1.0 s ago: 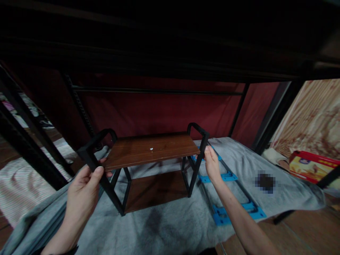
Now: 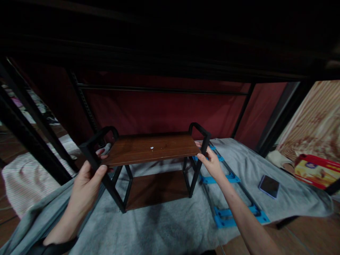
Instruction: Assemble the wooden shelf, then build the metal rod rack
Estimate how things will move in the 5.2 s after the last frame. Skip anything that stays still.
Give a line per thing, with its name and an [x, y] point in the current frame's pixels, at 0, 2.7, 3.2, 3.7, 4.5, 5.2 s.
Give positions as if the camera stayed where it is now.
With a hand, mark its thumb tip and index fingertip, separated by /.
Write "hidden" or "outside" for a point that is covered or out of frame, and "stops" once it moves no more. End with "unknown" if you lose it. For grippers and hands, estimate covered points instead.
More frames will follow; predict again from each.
left hand: [107, 165]/[105, 154] [109, 165]/[107, 154] [84, 173]/[91, 164] [91, 171]/[96, 172] [90, 167]/[92, 178] [95, 171]/[96, 166]
right hand: [198, 154]/[196, 145] [199, 133]/[195, 137] [203, 152]/[201, 150] [202, 152]/[200, 149] [198, 153]/[198, 146] [199, 152]/[200, 146]

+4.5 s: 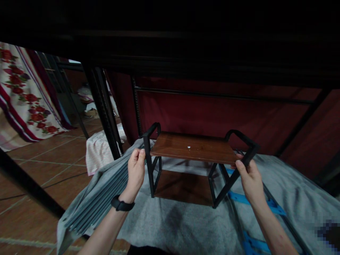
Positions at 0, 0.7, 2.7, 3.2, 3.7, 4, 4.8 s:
two-tier wooden shelf with black frame: [188, 165] [188, 165] [210, 160] [267, 186] hidden hidden outside
left hand: [144, 150]/[143, 159] [147, 154]/[147, 151] [147, 110]/[161, 116] unknown
right hand: [237, 161]/[237, 155] [238, 161]/[239, 155] [318, 120]/[295, 132] unknown

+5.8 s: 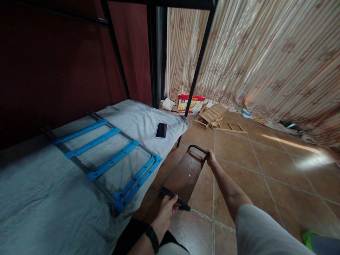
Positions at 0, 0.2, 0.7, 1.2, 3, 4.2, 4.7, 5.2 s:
two-tier wooden shelf with black frame: [186, 178] [187, 179] [185, 181] [186, 175] [178, 183] stops
left hand: [178, 196]/[175, 197] [177, 197]/[173, 197] [173, 200]/[171, 200] [177, 186]/[173, 190] [150, 228]/[150, 236] unknown

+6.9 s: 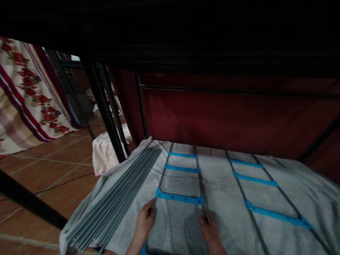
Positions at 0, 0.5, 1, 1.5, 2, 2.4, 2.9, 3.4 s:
gray metal rod: hidden hidden [134, 197] [211, 218] [237, 183] [263, 175] [259, 170] [258, 166]
left hand: [155, 209]/[158, 202] [130, 203]/[134, 197] [132, 202]/[135, 197] [194, 233]/[200, 229] [207, 235]/[206, 229] [152, 216]/[152, 214] [152, 221]/[152, 217] [154, 223]/[154, 217]

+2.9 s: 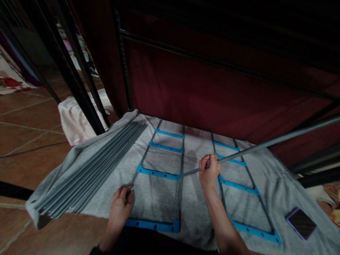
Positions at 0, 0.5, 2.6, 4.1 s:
gray metal rod: [238, 154] [238, 151] [206, 132] [210, 132]
left hand: [132, 192]/[133, 188] [134, 193]/[135, 188] [132, 193]/[132, 182] [92, 191]/[98, 185]
right hand: [211, 154]/[209, 163] [204, 154]/[203, 163] [190, 140]/[191, 152] unknown

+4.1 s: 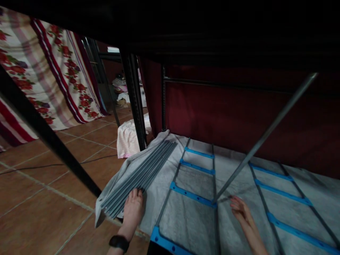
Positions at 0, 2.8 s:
left hand: [138, 198]/[142, 194] [166, 178]/[167, 173]

